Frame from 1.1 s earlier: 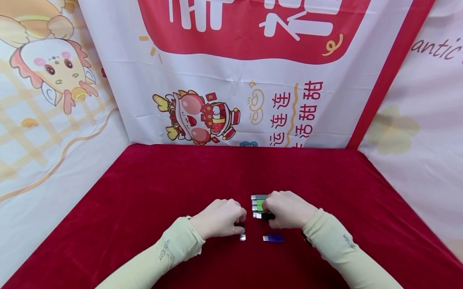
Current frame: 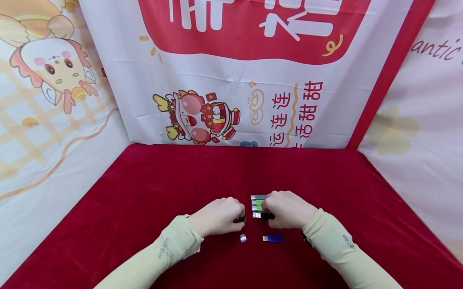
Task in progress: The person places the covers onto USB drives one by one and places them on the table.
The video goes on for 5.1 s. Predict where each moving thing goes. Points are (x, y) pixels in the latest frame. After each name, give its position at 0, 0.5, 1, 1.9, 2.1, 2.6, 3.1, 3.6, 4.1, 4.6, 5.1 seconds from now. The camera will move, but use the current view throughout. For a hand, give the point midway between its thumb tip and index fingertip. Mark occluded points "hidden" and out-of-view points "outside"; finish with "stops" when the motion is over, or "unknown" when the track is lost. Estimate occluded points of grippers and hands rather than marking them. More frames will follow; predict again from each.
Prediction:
black USB drive: (265, 215) (264, 214) (261, 214) (260, 209) (259, 207) (256, 199) (255, 198) (258, 199) (258, 202) (262, 210) (264, 220)
black USB cap: (242, 219) (243, 213) (246, 214) (247, 208) (249, 207) (247, 199) (247, 198) (248, 198) (248, 202) (253, 210) (257, 221)
left hand: (236, 222) (239, 216) (242, 218) (242, 210) (243, 209) (244, 202) (245, 201) (245, 201) (245, 204) (239, 205) (239, 208)
right hand: (263, 220) (263, 215) (261, 216) (258, 211) (256, 210) (253, 202) (252, 200) (253, 202) (253, 205) (259, 213) (262, 222)

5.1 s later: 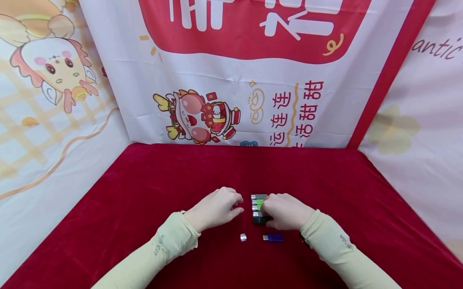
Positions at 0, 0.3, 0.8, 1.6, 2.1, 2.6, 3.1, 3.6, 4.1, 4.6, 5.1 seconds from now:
blue USB drive: (273, 238) (273, 238) (273, 238) (273, 238) (273, 239) (273, 237) (272, 230) (272, 228) (272, 227) (272, 221) (267, 211)
clear USB cap: (243, 237) (243, 237) (243, 237) (243, 237) (243, 237) (243, 237) (243, 237) (244, 232) (244, 227) (245, 223) (245, 214)
left hand: (239, 208) (239, 209) (239, 211) (238, 214) (239, 216) (238, 224) (239, 234) (239, 238) (239, 238) (240, 226) (243, 218)
right hand: (262, 222) (261, 222) (262, 220) (274, 239) (273, 240) (273, 237) (270, 232) (270, 230) (270, 229) (269, 223) (264, 214)

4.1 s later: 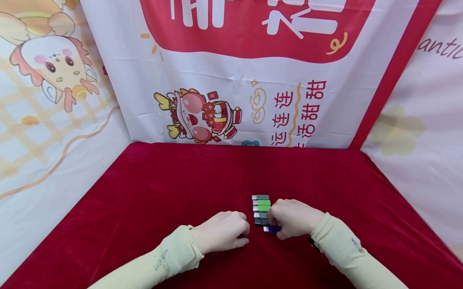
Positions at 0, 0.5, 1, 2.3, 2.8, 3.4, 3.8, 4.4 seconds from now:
blue USB drive: (273, 229) (273, 222) (269, 213) (264, 214) (264, 212) (263, 212) (262, 209) (259, 208)
clear USB cap: (245, 229) (245, 224) (246, 215) (249, 213) (252, 212) (253, 212) (252, 209) (251, 208)
left hand: (240, 240) (241, 227) (244, 219) (247, 216) (248, 216) (251, 216) (250, 213) (248, 212)
right hand: (271, 231) (270, 224) (265, 216) (263, 216) (262, 215) (260, 215) (258, 213) (258, 210)

